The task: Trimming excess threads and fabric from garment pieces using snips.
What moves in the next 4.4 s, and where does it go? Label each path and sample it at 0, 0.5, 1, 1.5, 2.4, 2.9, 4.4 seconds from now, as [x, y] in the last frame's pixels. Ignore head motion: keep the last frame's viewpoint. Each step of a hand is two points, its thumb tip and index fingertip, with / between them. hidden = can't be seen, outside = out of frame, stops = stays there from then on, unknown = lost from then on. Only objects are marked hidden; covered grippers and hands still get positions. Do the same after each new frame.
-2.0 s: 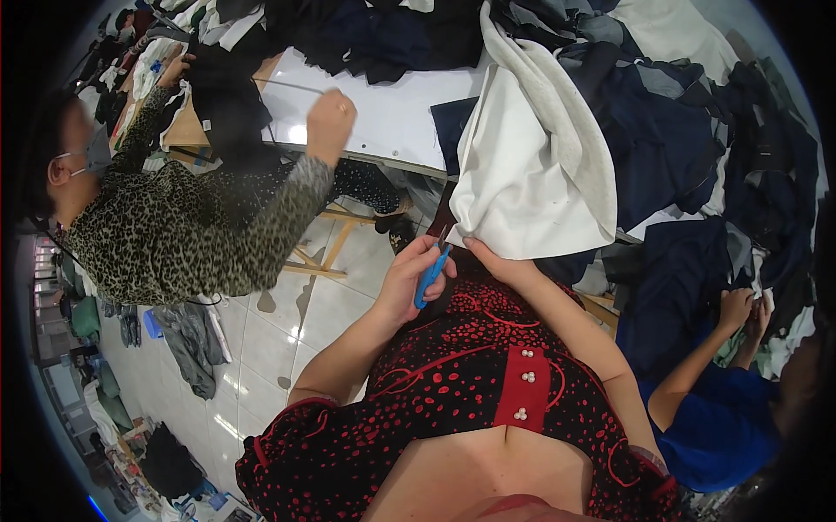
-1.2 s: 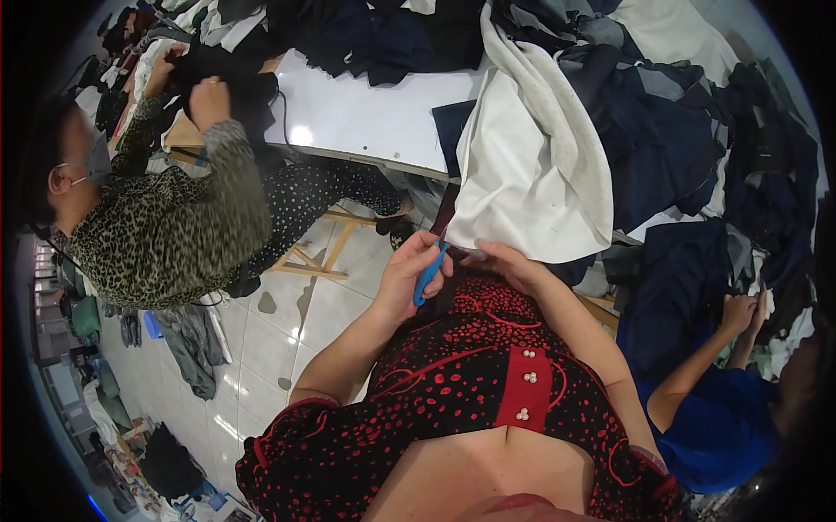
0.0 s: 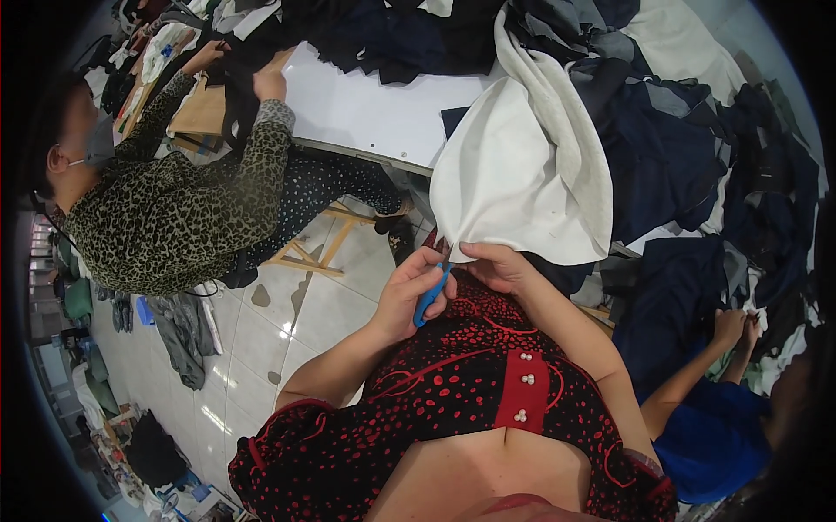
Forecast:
blue thread snips: hidden [430, 284] [422, 282] [421, 284] [423, 261] [415, 266] [413, 280]
right hand: [465, 244]/[446, 240] [454, 256]/[449, 241] [456, 265]/[453, 244] [458, 267]/[455, 245] [458, 255]/[446, 251] [478, 250]/[440, 234] [445, 249]/[450, 261]

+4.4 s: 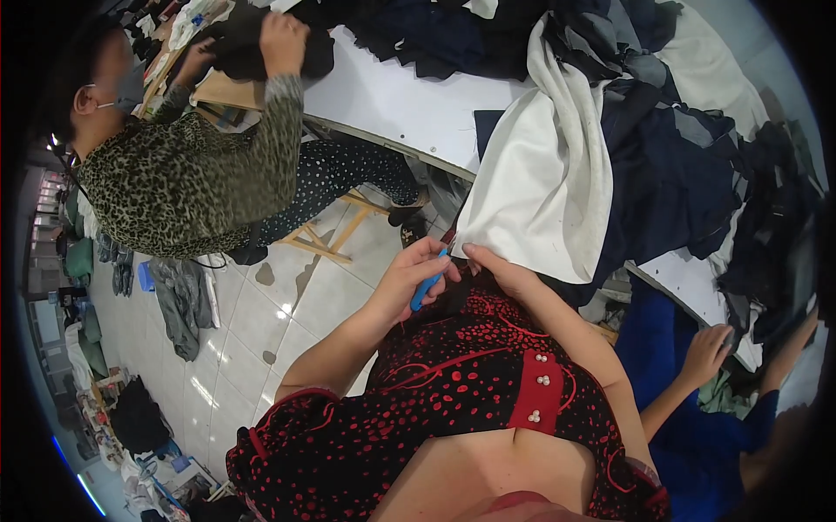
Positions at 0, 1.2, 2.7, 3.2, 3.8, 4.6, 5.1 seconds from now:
blue thread snips: [432, 273] [433, 267] [445, 260] [462, 250] [469, 227] [533, 230] [534, 210]
white garment piece: [543, 183] [544, 182] [544, 174] [556, 162] [550, 174] [571, 141] [570, 141]
left hand: [445, 258]/[449, 253] [440, 246]/[444, 252] [443, 234]/[446, 241] [485, 231]/[494, 240] [492, 238]/[486, 230] [550, 237]/[545, 221] [552, 217]/[547, 209]
right hand: [467, 246]/[469, 258] [466, 267]/[467, 239] [485, 267]/[492, 235] [545, 247]/[518, 245] [545, 245]/[527, 261] [618, 212]/[603, 246] [600, 217]/[581, 198]

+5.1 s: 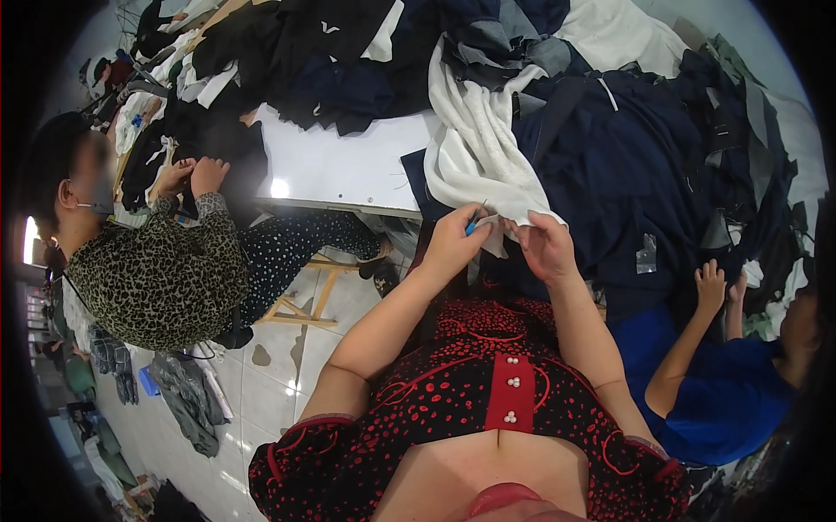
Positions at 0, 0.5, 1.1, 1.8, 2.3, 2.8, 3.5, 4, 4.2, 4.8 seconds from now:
blue thread snips: [472, 226] [387, 250] [431, 269] [412, 260] [423, 292] [421, 295] [424, 284] [422, 280] [421, 281] [426, 275]
white garment piece: [483, 151] [474, 190] [458, 168] [464, 166] [470, 186] [470, 184] stops
left hand: [490, 227]/[484, 221] [403, 250]/[399, 240] [438, 273]/[437, 258] [422, 269]/[411, 246] [432, 297]/[437, 274] [427, 285]/[428, 271] [431, 278]/[429, 264] [426, 272]/[428, 262] [425, 272]/[429, 267] [430, 269]/[433, 271]
right hand: [533, 210]/[511, 200] [471, 307]/[486, 304] [498, 256]/[491, 225] [467, 207]/[444, 209] [448, 230]/[433, 238] [450, 241]/[425, 239] [444, 250]/[445, 229] [443, 252]/[439, 237] stops

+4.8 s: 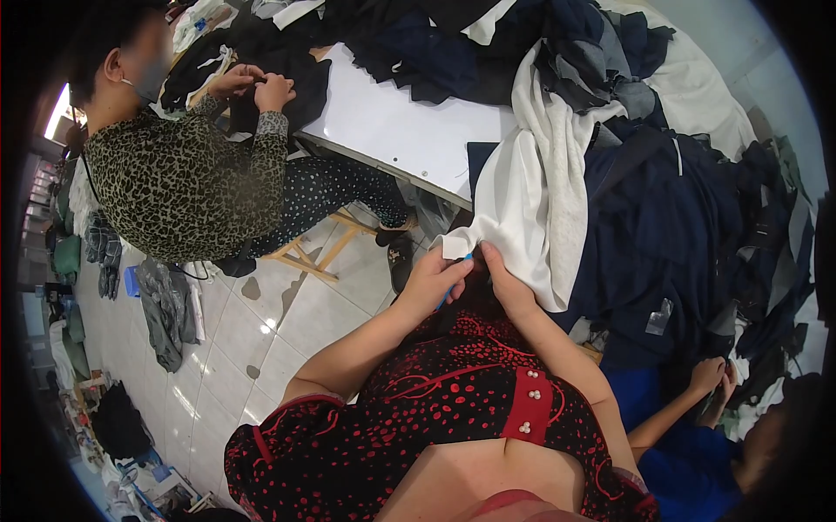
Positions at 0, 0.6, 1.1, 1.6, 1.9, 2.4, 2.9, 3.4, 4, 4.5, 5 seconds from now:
blue thread snips: [462, 266] [465, 260] [459, 265] [455, 277] [452, 275] [477, 224] [567, 173] [510, 267] [488, 265] [479, 280] [486, 309]
white garment piece: [538, 189] [538, 188] [537, 188] [538, 189] [538, 191] [565, 182] [588, 169] [571, 169] [567, 188] [568, 180] [563, 178]
left hand: [469, 262]/[469, 264] [471, 263]/[471, 256] [468, 258]/[470, 259] [470, 257]/[474, 251] [467, 257]/[470, 253] [501, 234]/[503, 227] [589, 187]/[583, 173] [530, 219]/[543, 227] [511, 250]/[515, 233] [514, 284]/[520, 274] [515, 312]/[518, 304]
right hand: [485, 248]/[487, 234] [485, 247]/[492, 227] [484, 248]/[491, 228] [485, 250]/[494, 229] [489, 249]/[496, 230] [601, 234]/[588, 219] [608, 191]/[596, 187] [585, 210]/[572, 194] [585, 243]/[581, 228] [647, 228]/[635, 221] [590, 272]/[580, 280]

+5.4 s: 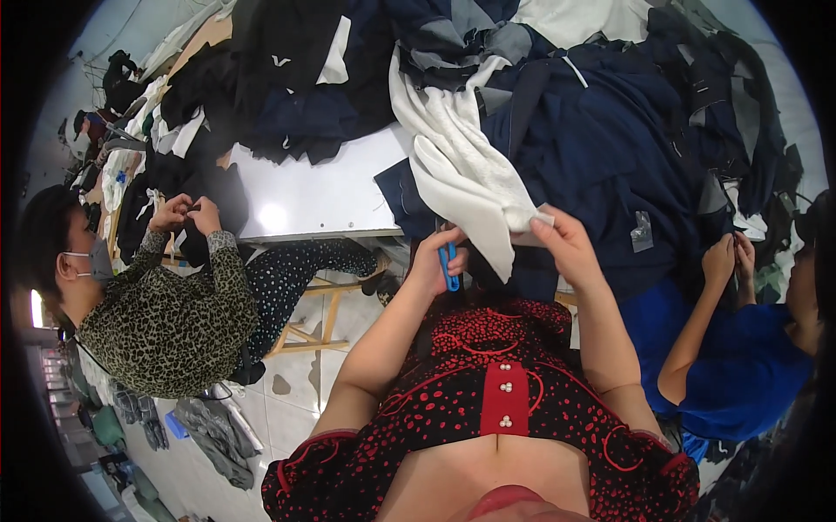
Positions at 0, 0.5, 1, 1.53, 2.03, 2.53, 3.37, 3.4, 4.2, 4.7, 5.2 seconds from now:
blue thread snips: [448, 262] [364, 254] [318, 246] [314, 268] [319, 257] [395, 292] [399, 280] [399, 280] [376, 293] [377, 300] [378, 304]
white garment piece: [464, 163] [444, 186] [408, 177] [420, 191] [418, 195] [422, 178] [421, 177] [419, 177] [427, 180] stops
left hand: [454, 232]/[457, 236] [377, 236]/[383, 219] [326, 231]/[325, 211] [334, 262]/[335, 247] [340, 260]/[339, 245] [403, 300]/[402, 264] [401, 271]/[402, 258] [400, 271]/[401, 258] [373, 276]/[376, 268] [374, 282]/[376, 277] [374, 286]/[377, 282]
right hand: [534, 222]/[523, 229] [529, 272]/[527, 258] [428, 199]/[404, 198] [428, 253]/[413, 244] [404, 245]/[391, 243] [408, 218]/[404, 200] [418, 226]/[410, 221] [418, 228]/[410, 221] [404, 254]/[394, 243] [401, 251]/[396, 253] [404, 266]/[397, 259]

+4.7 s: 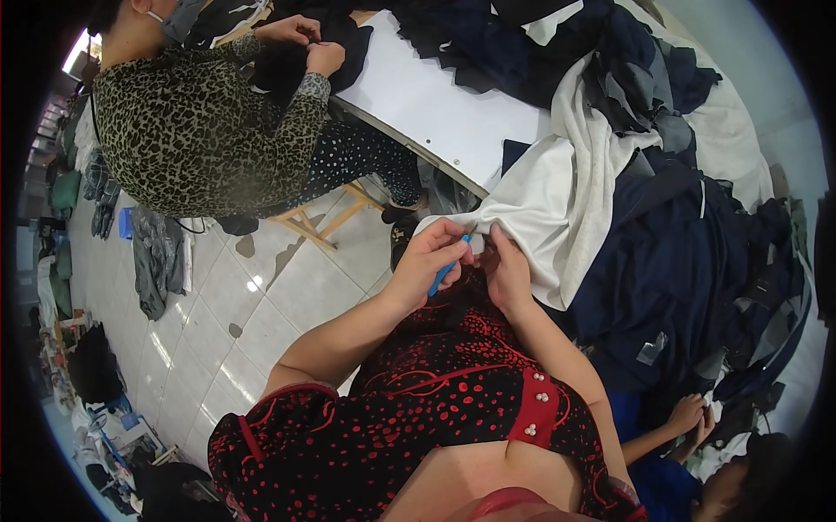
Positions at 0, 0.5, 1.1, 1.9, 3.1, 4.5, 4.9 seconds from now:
blue thread snips: [452, 260] [445, 262] [438, 267] [432, 269] [564, 238] [533, 295] [527, 301]
white garment piece: [556, 196] [557, 195] [548, 202] [546, 206] [586, 201] [578, 231] [578, 231]
left hand: [463, 243]/[465, 238] [455, 244]/[457, 241] [447, 250]/[449, 252] [450, 250]/[448, 252] [572, 254]/[580, 242] [535, 303]/[535, 301] [527, 308]/[529, 304]
right hand: [495, 230]/[486, 226] [485, 243]/[480, 231] [469, 263]/[466, 242] [472, 267]/[467, 247] [593, 304]/[592, 284] [554, 308]/[551, 294] [544, 313]/[541, 301]

